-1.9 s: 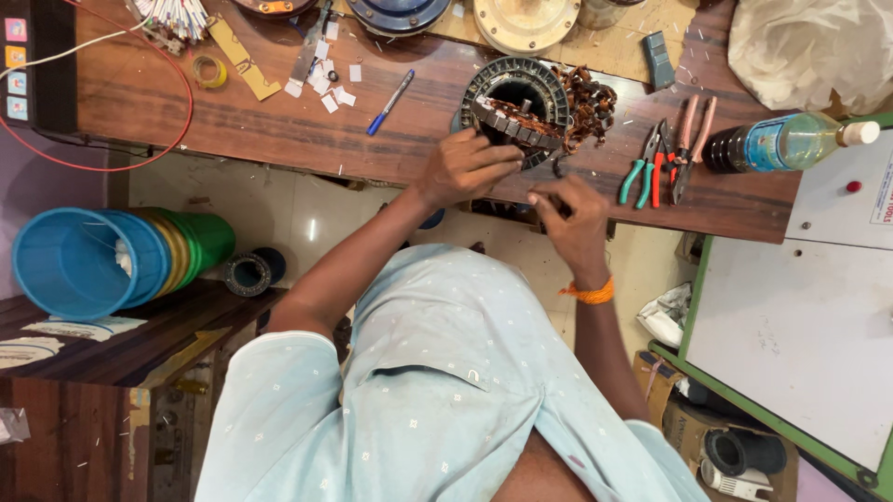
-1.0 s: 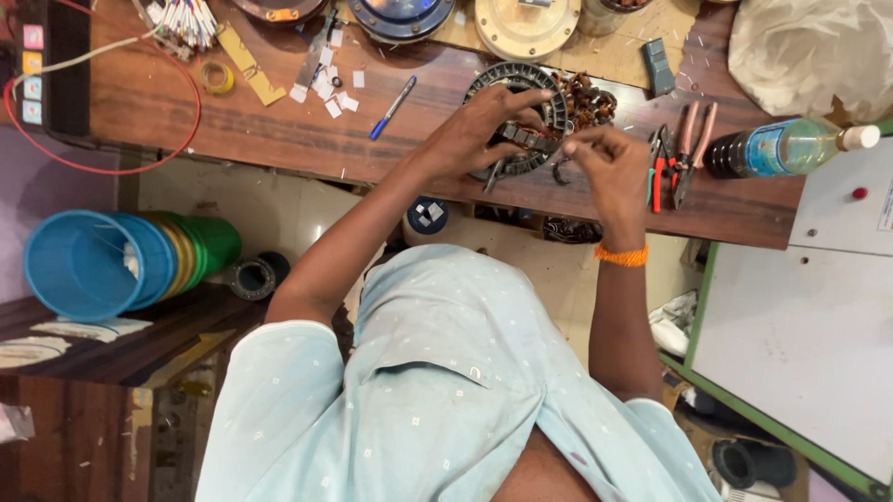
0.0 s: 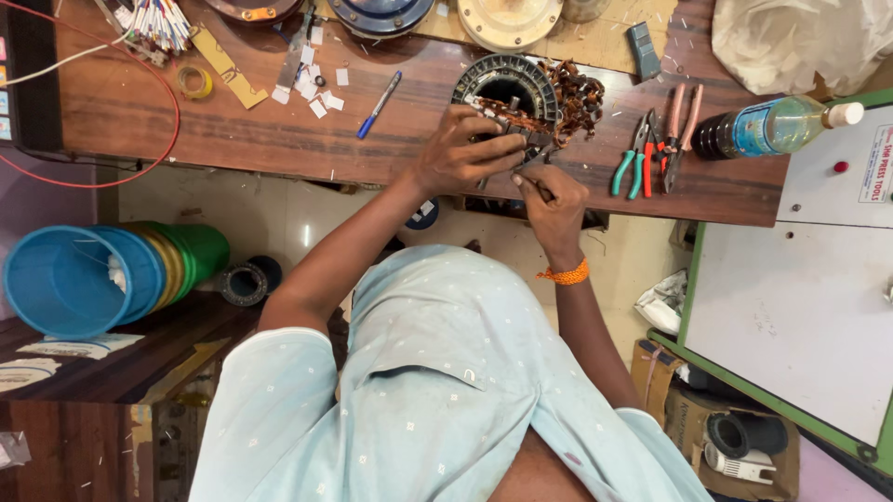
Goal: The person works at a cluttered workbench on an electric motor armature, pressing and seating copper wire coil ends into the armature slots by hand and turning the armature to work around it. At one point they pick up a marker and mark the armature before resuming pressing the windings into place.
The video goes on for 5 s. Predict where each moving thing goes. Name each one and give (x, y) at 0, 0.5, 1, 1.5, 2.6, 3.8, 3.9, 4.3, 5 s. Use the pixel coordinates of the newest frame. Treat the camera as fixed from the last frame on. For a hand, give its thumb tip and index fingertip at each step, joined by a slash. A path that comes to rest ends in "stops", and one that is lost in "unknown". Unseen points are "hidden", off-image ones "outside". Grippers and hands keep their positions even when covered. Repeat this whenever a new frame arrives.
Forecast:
left hand: (509, 163)/(520, 157) (499, 147)/(489, 146) (517, 153)/(536, 92) (500, 165)/(523, 156) (517, 145)/(534, 94) (512, 152)/(537, 101) (509, 151)/(537, 97) (506, 149)/(527, 117) (505, 175)/(510, 152)
right hand: (517, 174)/(521, 173) (527, 113)/(531, 106) (553, 138)/(552, 133) (517, 164)/(520, 161) (527, 100)/(528, 94) (527, 173)/(529, 167) (521, 168)/(524, 163) (520, 157)/(520, 149) (510, 186)/(509, 176)

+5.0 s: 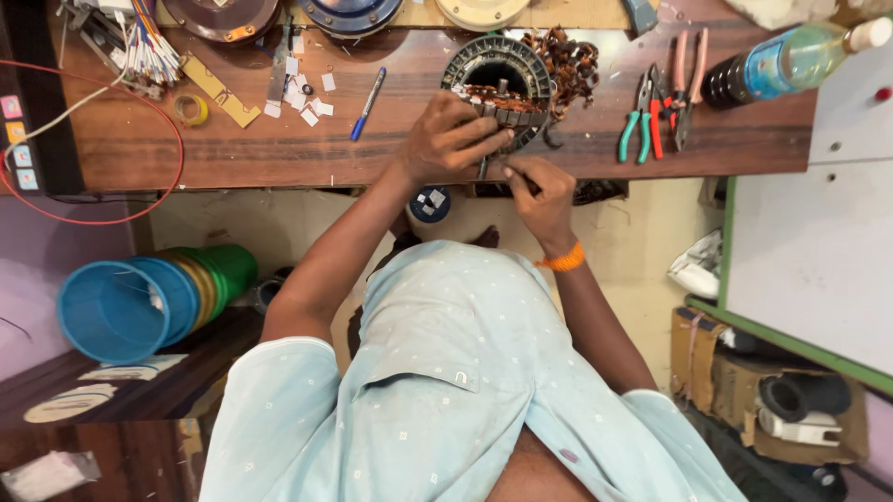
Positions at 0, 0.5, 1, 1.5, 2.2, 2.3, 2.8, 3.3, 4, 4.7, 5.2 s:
left hand: (504, 158)/(505, 133) (504, 123)/(495, 130) (507, 133)/(505, 48) (496, 148)/(521, 105) (494, 162)/(501, 151) (501, 154)/(494, 147) (504, 136)/(494, 142) (507, 143)/(501, 51) (515, 139)/(524, 105) (516, 141)/(528, 108) (386, 86)/(361, 68)
right hand: (511, 168)/(508, 159) (510, 80)/(519, 79) (538, 102)/(542, 99) (514, 149)/(518, 147) (510, 184)/(516, 179) (524, 177)/(529, 171) (520, 90)/(524, 87) (548, 124)/(552, 118) (541, 144)/(540, 138) (534, 158)/(529, 137) (544, 202)/(541, 188)

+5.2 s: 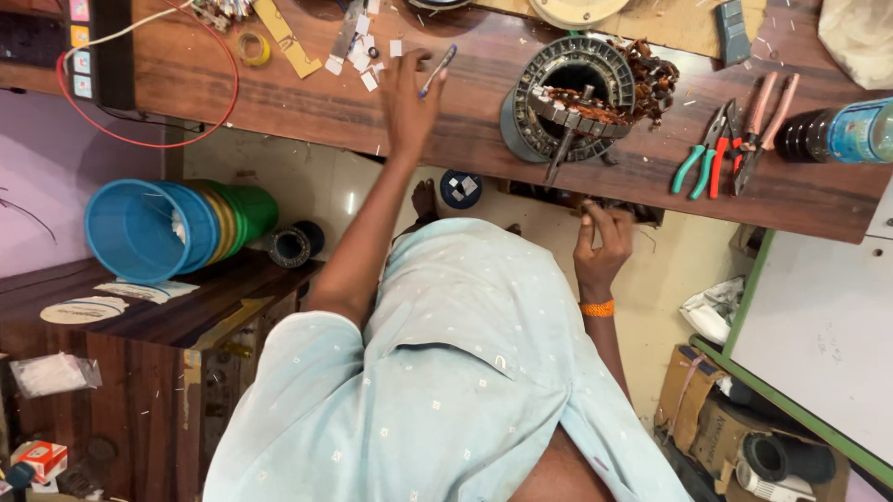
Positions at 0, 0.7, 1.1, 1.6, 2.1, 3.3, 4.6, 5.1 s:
blue marker pen: (438, 70) (566, 230) (786, 276) (657, 152) (647, 143) (604, 145) (512, 139) (414, 63)
blue marker cap: (423, 92) (519, 217) (441, 136) hidden hidden (512, 148) (477, 118) (447, 100)
left hand: (454, 60)/(432, 36) (517, 229)/(526, 222) (431, 138)/(449, 109) (563, 134)/(569, 107) (561, 134)/(569, 107) (528, 154)/(537, 148) (505, 118)/(514, 114) (410, 75)/(420, 72)
right hand: (585, 212)/(586, 197) (521, 205)/(512, 188) (785, 247)/(780, 228) (601, 134)/(608, 127) (598, 131)/(607, 122) (562, 152)/(561, 143) (519, 154)/(510, 140) (573, 221)/(568, 216)

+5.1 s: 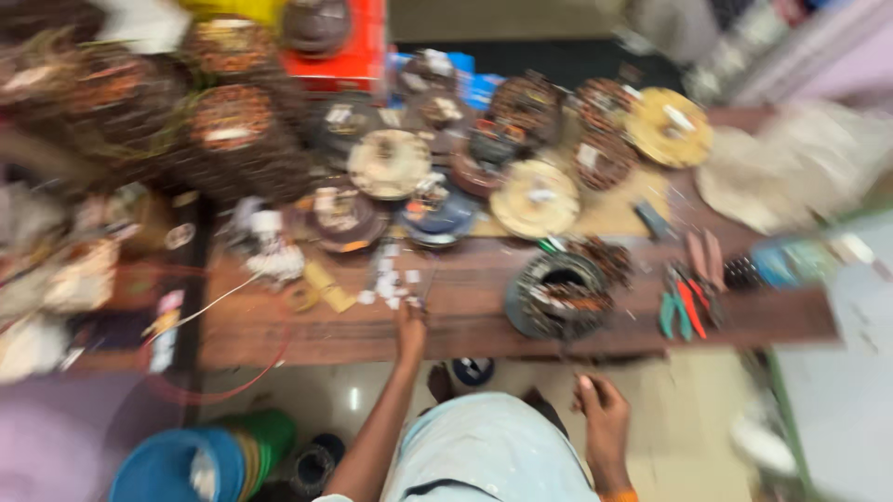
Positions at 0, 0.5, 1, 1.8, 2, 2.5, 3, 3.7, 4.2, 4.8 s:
copper-wound armature with shaft: (569, 303) (569, 303) (569, 303) (555, 310) (554, 311) (550, 304) (565, 317) (565, 315) (554, 313) (561, 310)
blue marker cap: (459, 316) (432, 307) stops
left hand: (414, 287)/(421, 283) (432, 282)/(401, 274) (471, 335)/(470, 324) (524, 332)/(530, 321) (536, 329)/(532, 321) (549, 312)/(541, 315) (555, 318)/(557, 265) (556, 338)/(577, 329) (561, 321)/(554, 320) (569, 319)/(552, 305)
right hand: (583, 379)/(576, 375) (655, 404)/(647, 402) (607, 347)/(598, 340) (557, 341)/(557, 342) (570, 347)/(570, 343) (549, 276)/(551, 273) (579, 298)/(581, 294) (551, 341)/(557, 339) (572, 299)/(577, 295) (586, 279)/(587, 276)

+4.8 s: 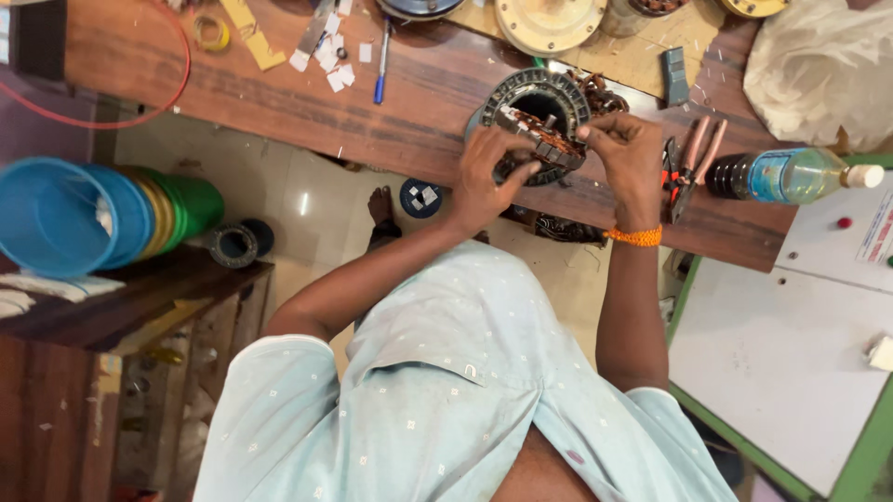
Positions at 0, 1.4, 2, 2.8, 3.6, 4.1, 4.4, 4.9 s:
left hand: (541, 164)/(530, 140) (529, 179)/(519, 179) (539, 177)/(555, 152) (533, 176)/(557, 171) (532, 156)/(520, 158) (538, 160)/(567, 101) (526, 161)/(560, 141) (533, 176)/(524, 173)
right hand: (579, 127)/(581, 125) (557, 162)/(563, 158) (574, 138)/(576, 135) (535, 176)/(541, 180) (556, 119)/(564, 117) (586, 162)/(587, 158) (545, 184)/(551, 181) (559, 200)/(562, 196)

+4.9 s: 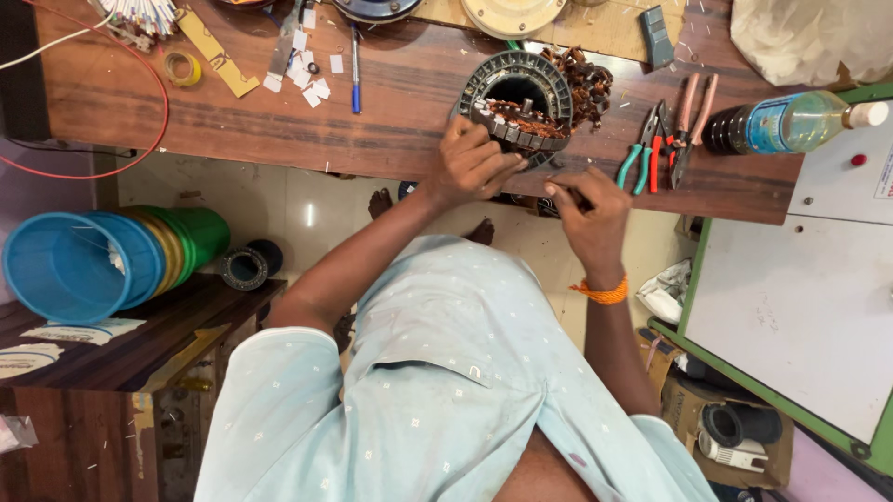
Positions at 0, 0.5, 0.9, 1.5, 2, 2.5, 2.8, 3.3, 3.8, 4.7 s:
left hand: (521, 162)/(512, 160) (519, 146)/(512, 144) (518, 150)/(540, 79) (520, 164)/(524, 155) (520, 144)/(510, 143) (520, 142)/(548, 84) (521, 152)/(541, 152) (522, 174)/(531, 158) (521, 143)/(520, 135) (510, 148)/(540, 81)
right hand: (550, 183)/(553, 178) (542, 91)/(547, 87) (557, 160)/(561, 156) (534, 185)/(539, 182) (541, 94)/(544, 90) (547, 156)/(553, 152) (528, 156)/(534, 152) (529, 175)/(533, 170) (537, 98)/(545, 97) (592, 146)/(594, 144)

